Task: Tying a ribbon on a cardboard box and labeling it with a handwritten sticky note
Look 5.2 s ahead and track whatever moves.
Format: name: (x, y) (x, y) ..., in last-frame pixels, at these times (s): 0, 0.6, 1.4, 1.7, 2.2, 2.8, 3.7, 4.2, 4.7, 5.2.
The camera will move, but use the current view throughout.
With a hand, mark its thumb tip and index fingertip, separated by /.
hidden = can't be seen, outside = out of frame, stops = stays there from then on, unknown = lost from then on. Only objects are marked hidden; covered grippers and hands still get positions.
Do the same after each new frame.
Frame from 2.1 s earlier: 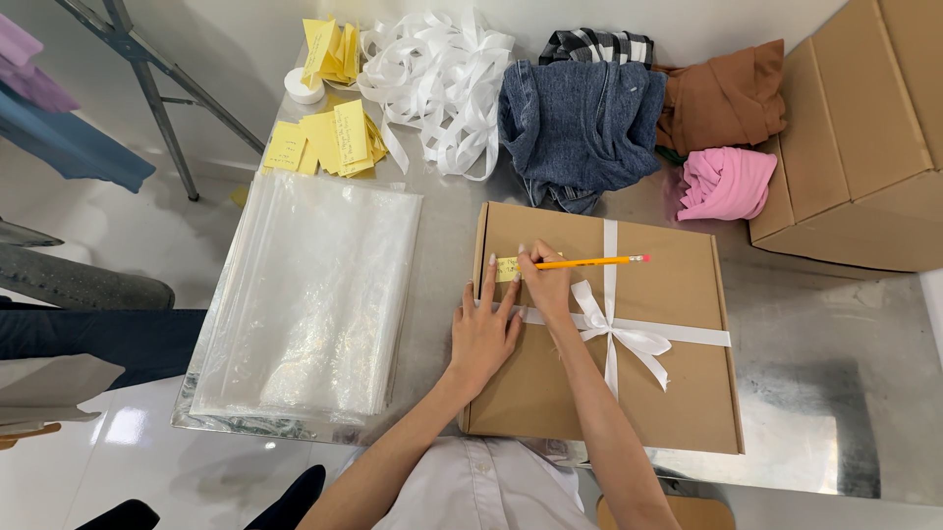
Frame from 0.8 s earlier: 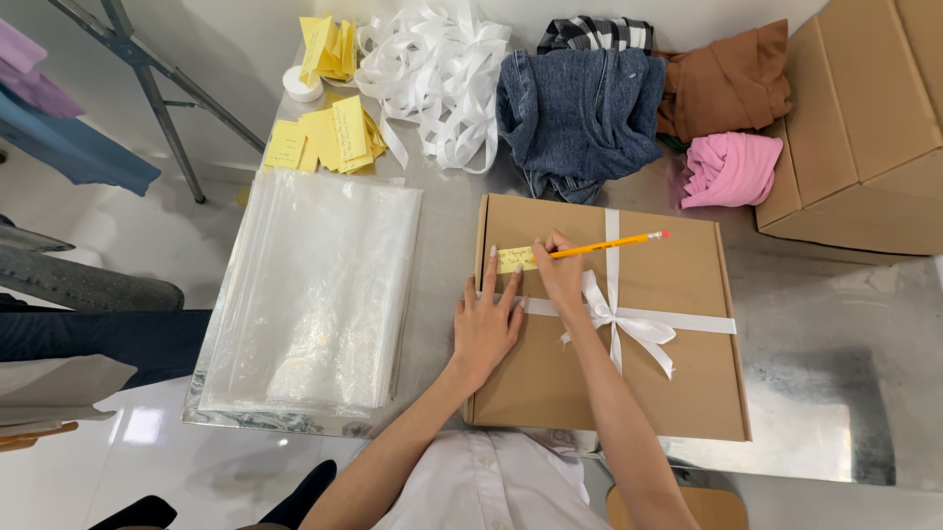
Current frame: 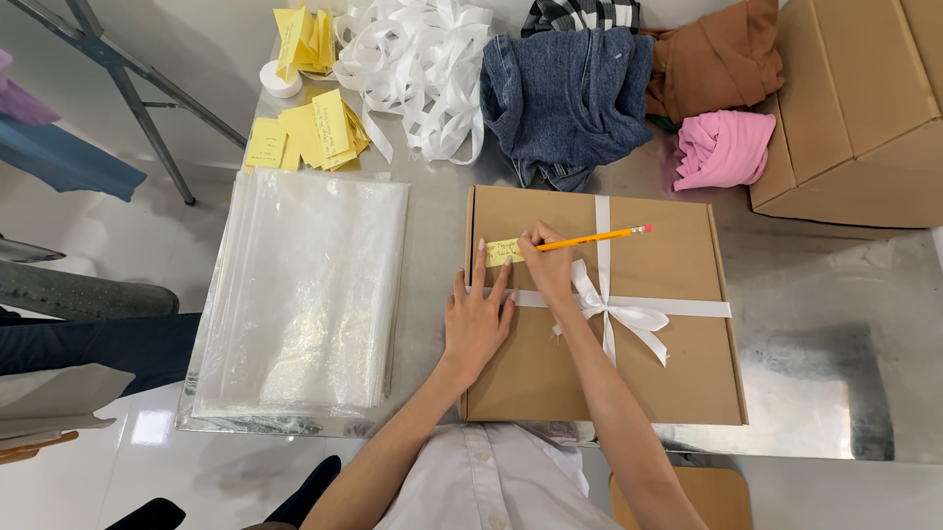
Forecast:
orange pencil with pink eraser: (592, 238) (595, 241) (611, 229) (601, 239) (604, 240) (604, 242) (619, 239) stops
right hand: (523, 236)/(532, 252) (528, 237)/(537, 252) (538, 233)/(548, 246) (532, 233)/(543, 249) (534, 233)/(543, 249) (538, 236)/(546, 252) (546, 230)/(556, 248) (547, 236)/(556, 250) (548, 237)/(557, 252) (554, 234)/(561, 249)

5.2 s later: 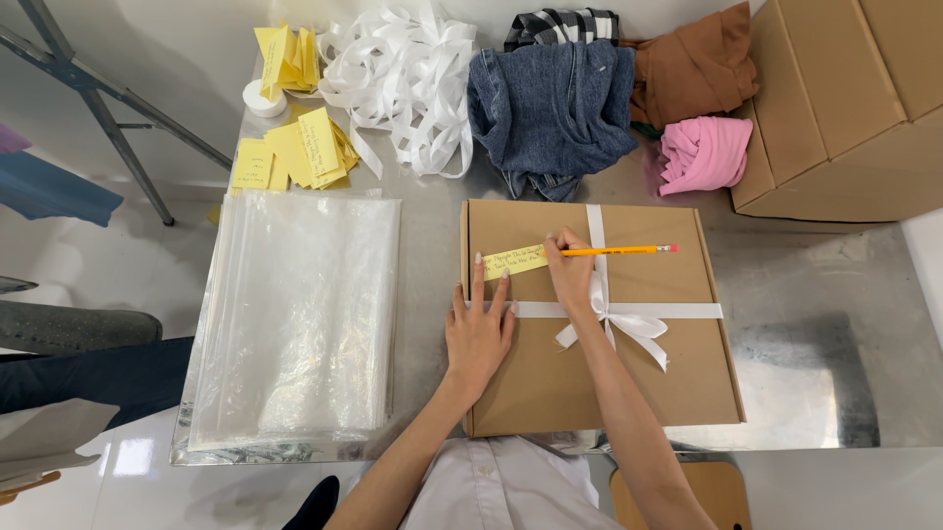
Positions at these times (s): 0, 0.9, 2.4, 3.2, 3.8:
orange pencil with pink eraser: (616, 250) (586, 320) (371, 186) stops
yellow handwritten sticky note: (517, 261) (518, 270) (521, 253) (655, 285) (625, 292)
left hand: (512, 308)/(507, 276) (500, 303)/(494, 273) (331, 191)/(335, 186) (592, 310)/(587, 276) (589, 324)/(588, 307)
right hand: (549, 242)/(557, 257) (575, 236)/(556, 237) (525, 258)/(529, 253) (678, 287)/(678, 277) (639, 288)/(640, 276)

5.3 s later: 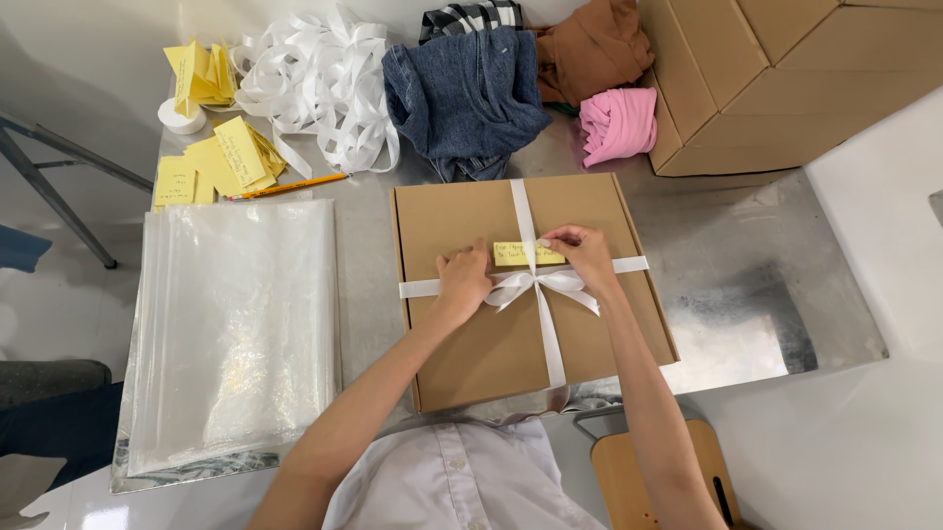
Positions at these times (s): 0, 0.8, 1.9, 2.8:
yellow handwritten sticky note: (529, 253) (524, 271) (531, 281) (534, 274)
left hand: (491, 283)/(484, 267) (482, 271)/(485, 272) (501, 272)/(503, 269) (490, 267)/(499, 269)
right hand: (540, 244)/(541, 236) (539, 268)/(539, 260) (550, 276)/(551, 264) (560, 267)/(562, 261)

